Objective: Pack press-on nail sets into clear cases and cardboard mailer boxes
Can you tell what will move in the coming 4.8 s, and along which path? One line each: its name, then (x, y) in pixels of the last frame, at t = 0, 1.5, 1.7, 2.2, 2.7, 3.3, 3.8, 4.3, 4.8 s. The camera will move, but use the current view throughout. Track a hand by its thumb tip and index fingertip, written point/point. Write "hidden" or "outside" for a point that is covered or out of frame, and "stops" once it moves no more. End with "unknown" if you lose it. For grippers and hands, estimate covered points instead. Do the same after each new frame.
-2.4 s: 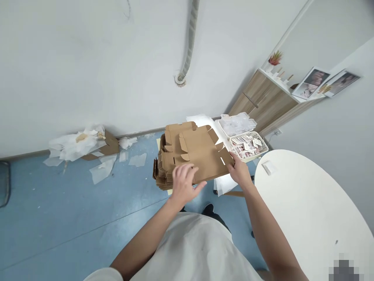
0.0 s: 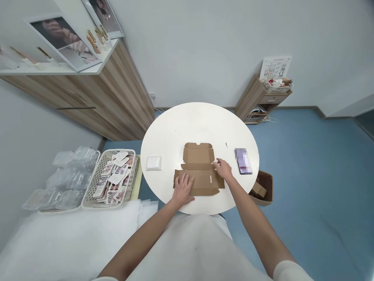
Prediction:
brown cardboard mailer box: (199, 170) (199, 178) (197, 179) (195, 180) (191, 183) (193, 181) (196, 180) (204, 178) (210, 171)
left hand: (194, 199)/(194, 178) (194, 204)/(194, 176) (183, 199)/(171, 179) (183, 194)/(180, 187) (175, 195)/(175, 191) (185, 210)/(184, 180) (190, 208)/(186, 178) (201, 207)/(194, 178) (211, 192)/(200, 176)
right hand: (215, 163)/(216, 159) (206, 202)/(205, 177) (206, 201)/(205, 177) (200, 202)/(200, 180) (198, 214)/(196, 185) (198, 211)/(199, 184) (218, 190)/(215, 185) (219, 189)/(218, 184) (227, 186)/(225, 177)

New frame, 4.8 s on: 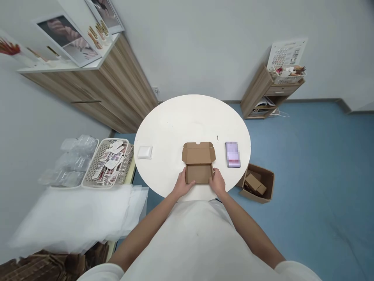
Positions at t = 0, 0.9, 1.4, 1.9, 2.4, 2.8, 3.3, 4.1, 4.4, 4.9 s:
brown cardboard mailer box: (199, 163) (204, 156) (205, 155) (205, 155) (205, 155) (205, 155) (205, 155) (201, 159) (196, 158) (196, 158)
white foam-wrapped packet: (145, 152) (145, 152) (145, 152) (145, 152) (154, 158) (173, 159) (204, 163) (196, 168) stops
left hand: (195, 182)/(186, 167) (199, 172)/(189, 161) (186, 174)/(180, 163) (139, 156)/(137, 152) (146, 161)/(149, 158) (164, 164)/(167, 160) (202, 167)/(202, 166) (191, 171)/(189, 168) (184, 169)/(184, 168) (176, 149)/(181, 152)
right hand: (213, 178)/(213, 170) (213, 169)/(219, 161) (211, 167)/(221, 158) (148, 159)/(154, 154) (155, 163)/(157, 158) (178, 165)/(177, 161) (211, 171)/(208, 164) (214, 173)/(213, 168) (207, 172)/(210, 168) (217, 146)/(211, 149)

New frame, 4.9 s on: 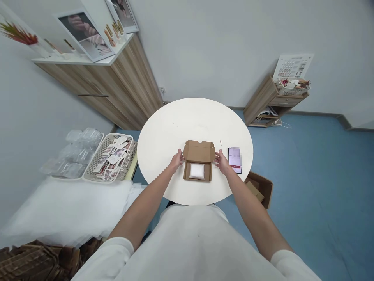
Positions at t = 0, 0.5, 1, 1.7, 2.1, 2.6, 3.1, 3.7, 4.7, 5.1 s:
brown cardboard mailer box: (199, 161) (198, 162) (198, 172) (197, 173) (198, 171) (198, 170) (198, 172) (197, 177) (195, 176) (194, 174)
left hand: (180, 150)/(184, 154) (176, 150)/(187, 152) (185, 172)/(187, 169) (189, 182)/(184, 171) (189, 179)/(183, 165) (185, 170)/(185, 162) (183, 168)/(185, 165) (184, 177)/(184, 170) (184, 180)/(179, 173) (184, 180)/(182, 171)
right hand: (221, 151)/(214, 153) (222, 152)/(209, 153) (213, 174)/(209, 169) (209, 185)/(210, 173) (212, 178)/(212, 166) (213, 166)/(209, 166) (214, 168)/(210, 166) (212, 177)/(210, 171) (206, 183)/(209, 175) (203, 182)/(207, 175)

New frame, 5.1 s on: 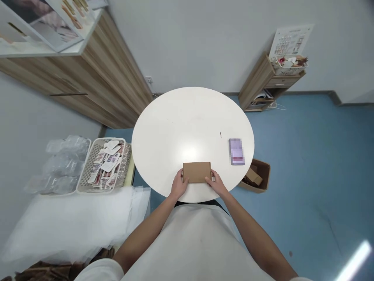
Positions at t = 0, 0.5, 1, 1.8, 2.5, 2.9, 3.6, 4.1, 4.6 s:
brown cardboard mailer box: (197, 173) (226, 178) (263, 186) (252, 172) stops
card of reddish press-on nails: hidden hidden hidden hidden hidden hidden (104, 167) (106, 167) (101, 176)
left hand: (187, 178)/(183, 169) (231, 181)/(228, 169) (292, 193)/(285, 182) (232, 192)/(225, 184) (154, 220)/(151, 209) (123, 212)/(120, 206) (105, 170)/(105, 167) (106, 171)/(106, 167) (96, 178)/(98, 175)
right hand: (207, 179)/(210, 170) (251, 191)/(255, 183) unknown

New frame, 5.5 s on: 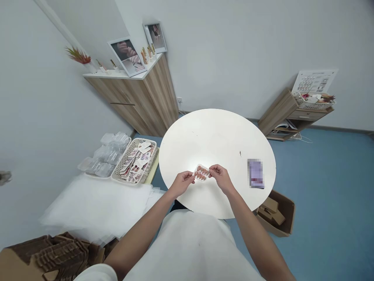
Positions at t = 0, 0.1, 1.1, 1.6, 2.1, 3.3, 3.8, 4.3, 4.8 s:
card of reddish press-on nails: (202, 173) (202, 173) (176, 175) (174, 173) (173, 170) (170, 161) stops
left hand: (195, 176)/(196, 178) (195, 174)/(196, 173) (172, 179)/(173, 175) (171, 179)/(171, 172) (170, 179)/(172, 172) (168, 171)/(168, 163) (170, 187)/(168, 177) (159, 209)/(156, 196) (115, 206)/(112, 196)
right hand: (210, 170)/(210, 170) (211, 172)/(211, 173) (180, 175)/(182, 171) (180, 181)/(179, 170) (175, 184)/(175, 173) (171, 175)/(171, 165) (175, 184)/(174, 173) (160, 208)/(156, 200) (119, 205)/(117, 199)

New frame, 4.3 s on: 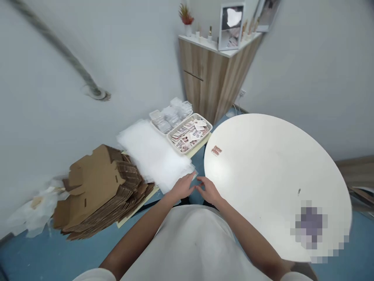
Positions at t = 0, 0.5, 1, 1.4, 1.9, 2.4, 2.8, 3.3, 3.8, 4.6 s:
clear plastic case: hidden hidden hidden (166, 114) (167, 113) (170, 128) (187, 168) (231, 190) (259, 199) (263, 199)
left hand: (195, 187)/(196, 174) (168, 162)/(166, 153) (161, 126)/(160, 118) (165, 120)/(163, 109) (166, 120)/(164, 109) (167, 132)/(163, 120) (183, 163)/(187, 159) (227, 188)/(225, 184) (253, 202)/(248, 194) (259, 204)/(257, 184)
right hand: (197, 187)/(195, 178) (170, 164)/(170, 158) (170, 127)/(171, 123) (167, 119)/(169, 112) (167, 116)/(168, 112) (175, 130)/(179, 126) (190, 163)/(192, 156) (246, 193)/(245, 186) (266, 209)/(264, 204) (267, 208)/(270, 206)

